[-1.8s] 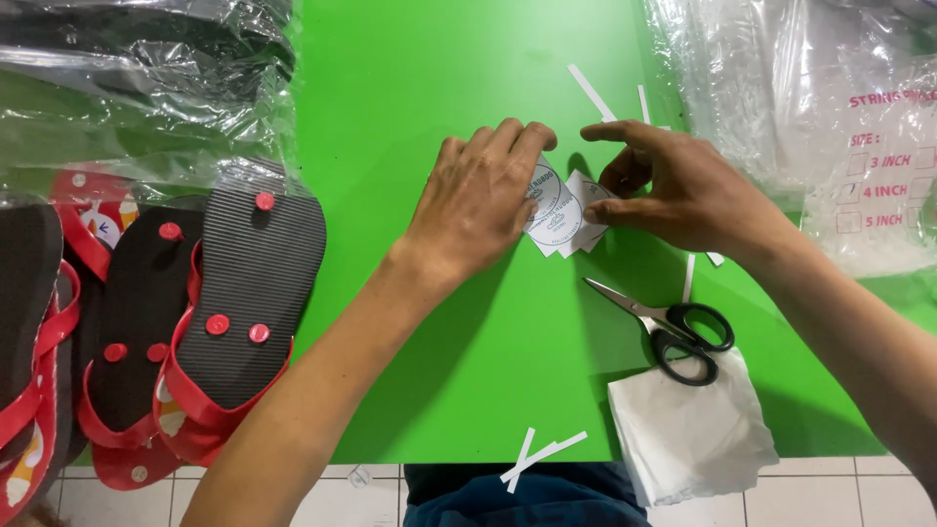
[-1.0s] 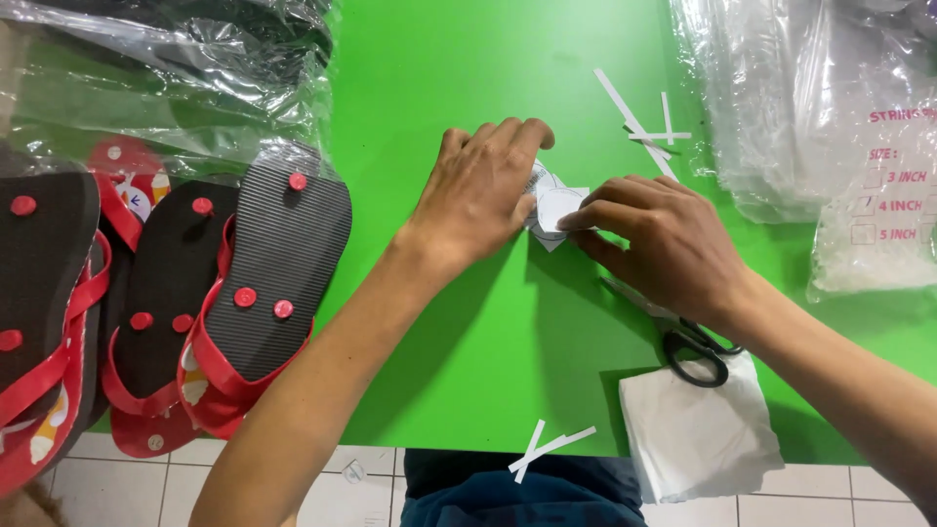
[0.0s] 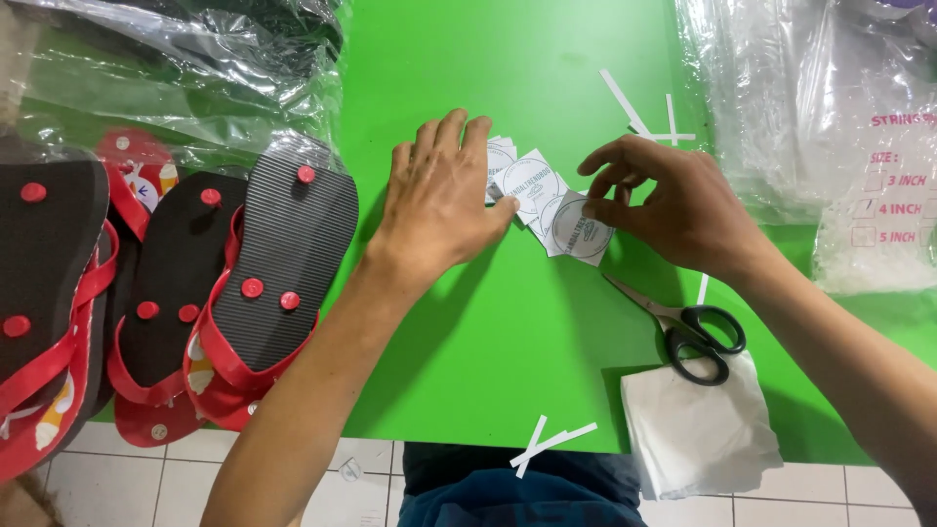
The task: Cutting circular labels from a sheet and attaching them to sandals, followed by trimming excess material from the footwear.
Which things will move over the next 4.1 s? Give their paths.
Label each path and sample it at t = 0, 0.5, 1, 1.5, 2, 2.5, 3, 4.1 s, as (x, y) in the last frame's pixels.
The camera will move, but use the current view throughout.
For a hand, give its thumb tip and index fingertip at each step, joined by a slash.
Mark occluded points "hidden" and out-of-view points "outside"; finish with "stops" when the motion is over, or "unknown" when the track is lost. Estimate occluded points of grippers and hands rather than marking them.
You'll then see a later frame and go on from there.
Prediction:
stack of round-logo paper labels: (539, 198) (544, 209) (538, 218) (539, 215) (542, 214) (535, 204) (527, 174) (537, 164)
left hand: (514, 201)/(482, 122) (499, 211)/(516, 148) (500, 218)/(512, 145) (517, 228)/(523, 150) (517, 225)/(530, 155) (515, 215)/(532, 151) (490, 235)/(512, 119) (523, 175)/(507, 120)
right hand: (591, 212)/(586, 171) (586, 248)/(550, 165) (565, 256)/(532, 150) (581, 259)/(560, 185) (584, 258)/(583, 218) (589, 260)/(587, 239) (536, 178)/(539, 133) (547, 181)/(520, 121)

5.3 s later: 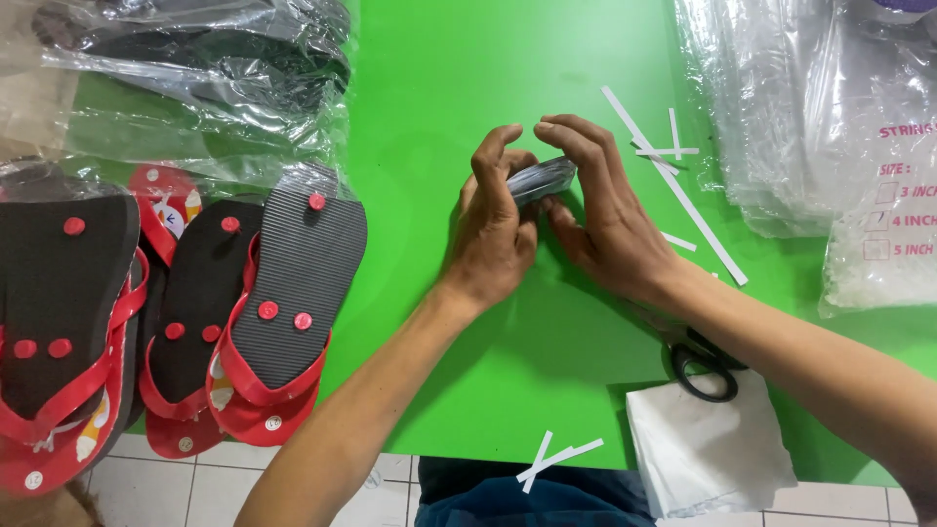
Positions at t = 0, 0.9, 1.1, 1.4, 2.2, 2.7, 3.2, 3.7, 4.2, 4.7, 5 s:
stack of round-logo paper labels: (540, 180) (549, 186) (538, 182) (536, 182) (634, 216) (667, 233) (677, 238) (669, 233) stops
long white paper strip: (675, 186) (675, 186) (701, 219) (743, 268) (864, 408) (864, 408) hidden hidden hidden hidden hidden
short white paper strip: (675, 133) (675, 133) (675, 133) (675, 133) (675, 133) (692, 176) (779, 319) hidden hidden hidden hidden
crossed white paper strips: (548, 461) (548, 461) (548, 461) (548, 461) (548, 461) (548, 461) (548, 461) (562, 448) outside hidden hidden
left hand: (520, 213)/(516, 136) (533, 204)/(531, 158) (536, 194)/(520, 156) (532, 198)/(514, 155) (613, 222)/(630, 177) (660, 244)/(653, 200) (660, 252)/(661, 197) (568, 480)/(585, 462) outside/(626, 516) unknown
right hand: (552, 198)/(545, 131) (556, 215)/(553, 121) (604, 155)/(606, 88) (636, 269)/(619, 196) (771, 328)/(756, 279) (710, 229)/(687, 191) (806, 379)/(785, 339) (804, 421)/(781, 354) (817, 452)/(820, 414) (796, 411)/(784, 354) (826, 437)/(822, 400)

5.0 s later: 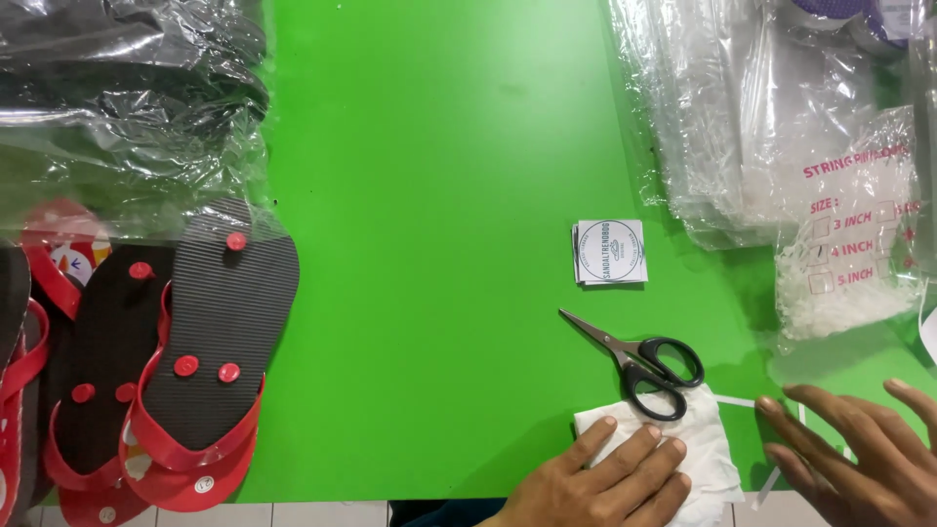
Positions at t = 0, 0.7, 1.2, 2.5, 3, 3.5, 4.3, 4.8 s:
clear plastic bag of black sandals: (132, 105) (132, 105) (132, 105) (123, 67) (110, 59) (91, 77) outside outside
left hand: (674, 509)/(677, 482) (577, 491)/(587, 424) (187, 395)/(177, 309) (135, 61)/(118, 62) outside (120, 63)/outside outside outside
right hand: (772, 439)/(766, 403) (686, 375)/(679, 333) (511, 308)/(486, 277) (505, 316)/(478, 292) (503, 321)/(476, 298) (500, 327)/(470, 302) outside outside

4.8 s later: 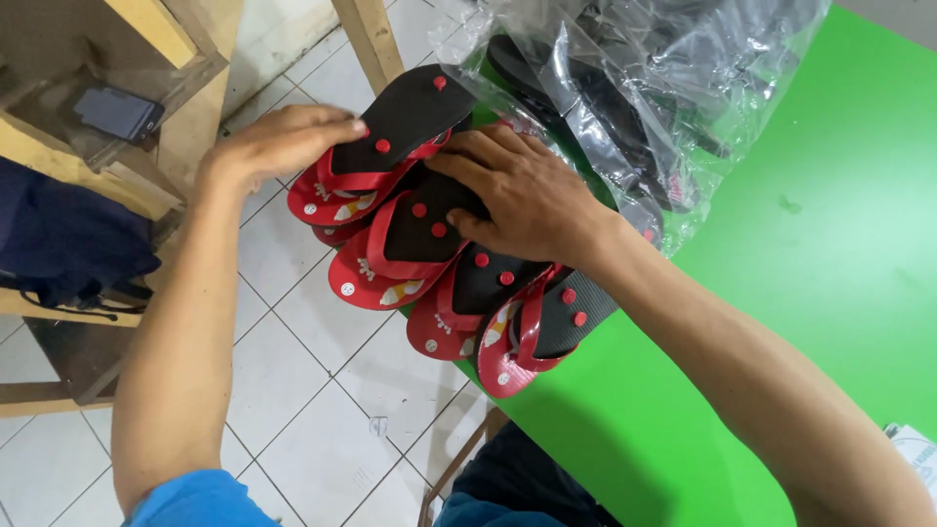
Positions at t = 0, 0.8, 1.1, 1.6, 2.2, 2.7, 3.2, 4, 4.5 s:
larger red snowman flip-flop: (392, 129) (380, 122) (380, 139) (377, 138) (375, 120) (378, 118) (334, 73) outside outside
nested pair of red and black flip-flops: (417, 227) (417, 227) (417, 227) (431, 232) (438, 220) (449, 217) (472, 220) (514, 232) (514, 232)
nested pair of red and black flip-flops: (344, 222) (344, 203) (360, 207) (375, 195) stops
left hand: (365, 126)/(351, 123) (394, 190)/(354, 121) (396, 199)/(370, 124) (375, 162)/(358, 122) (335, 142)/(344, 125) (332, 137)/(340, 107) (263, 82)/(272, 43) outside outside
right hand: (450, 215)/(428, 160) (447, 223)/(398, 110) (427, 207)/(395, 134) (487, 250)/(420, 199) (471, 196)/(434, 164) (482, 187)/(452, 182) (520, 245)/(487, 203) outside outside

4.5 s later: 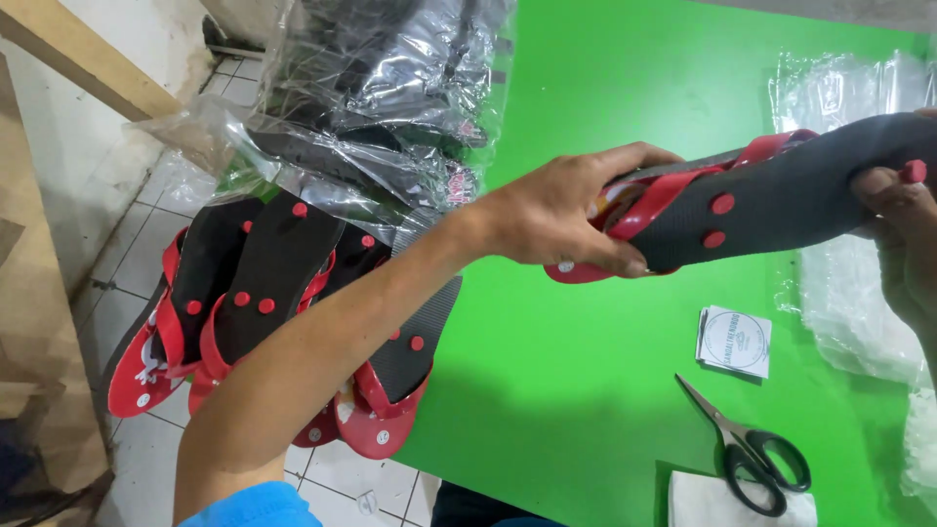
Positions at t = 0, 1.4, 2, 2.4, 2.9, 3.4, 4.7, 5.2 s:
larger red snowman flip-flop: (761, 202) (612, 166) (637, 196) (637, 192) (638, 199) (709, 169) (751, 231) (730, 241)
small red snowman flip-flop: (622, 227) (677, 262) (661, 286) (639, 293) (639, 298) (639, 298) (605, 255) (612, 279)
left hand: (646, 272)/(678, 170) (610, 163)/(585, 144) (592, 201)/(589, 175) (548, 199)/(578, 167) (567, 193)/(572, 162) (643, 248)/(610, 194) (595, 234)/(574, 193) (606, 254)/(629, 183)
right hand: (863, 173)/(880, 134) (733, 334)/(711, 294) (675, 344)/(661, 275) (618, 348)/(626, 287) (673, 262)/(689, 219) (755, 160)/(748, 147) (784, 268)/(793, 236) (760, 271)/(765, 244)

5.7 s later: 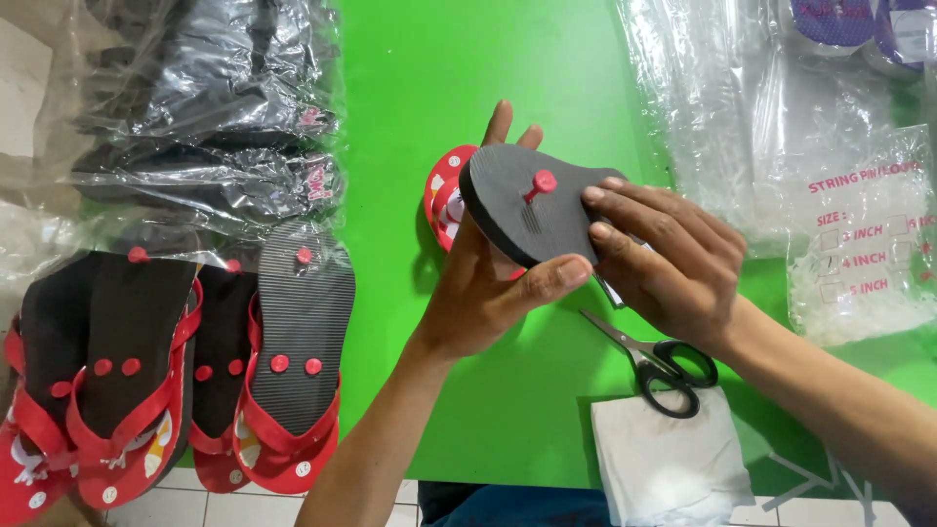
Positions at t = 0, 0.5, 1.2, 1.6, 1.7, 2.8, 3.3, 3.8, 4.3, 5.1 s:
black-handled scissors: (651, 359) (651, 359) (649, 352) (665, 334) (670, 341) (733, 181) (766, 170) (753, 167) (744, 167) (731, 136)
larger red snowman flip-flop: (564, 212) (539, 191) (534, 198) (559, 197) (552, 191) (502, 206) (556, 182) (556, 184) (561, 191) (555, 148)
left hand: (574, 269)/(498, 121) (488, 231)/(481, 177) (454, 225)/(472, 143) (392, 212)/(468, 133) (384, 209)/(459, 129) (396, 246)/(422, 191) (418, 216)/(437, 140) (472, 232)/(434, 175) (484, 229)/(451, 213) (521, 250)/(520, 250)
right hand: (591, 249)/(592, 227) (679, 337)/(683, 307) (677, 391)/(659, 325) (699, 368)/(663, 320) (703, 376)/(667, 325) (686, 241)/(715, 160) (692, 203)/(763, 140) (680, 200)/(755, 144) (674, 199)/(753, 144) (671, 192)/(700, 125)

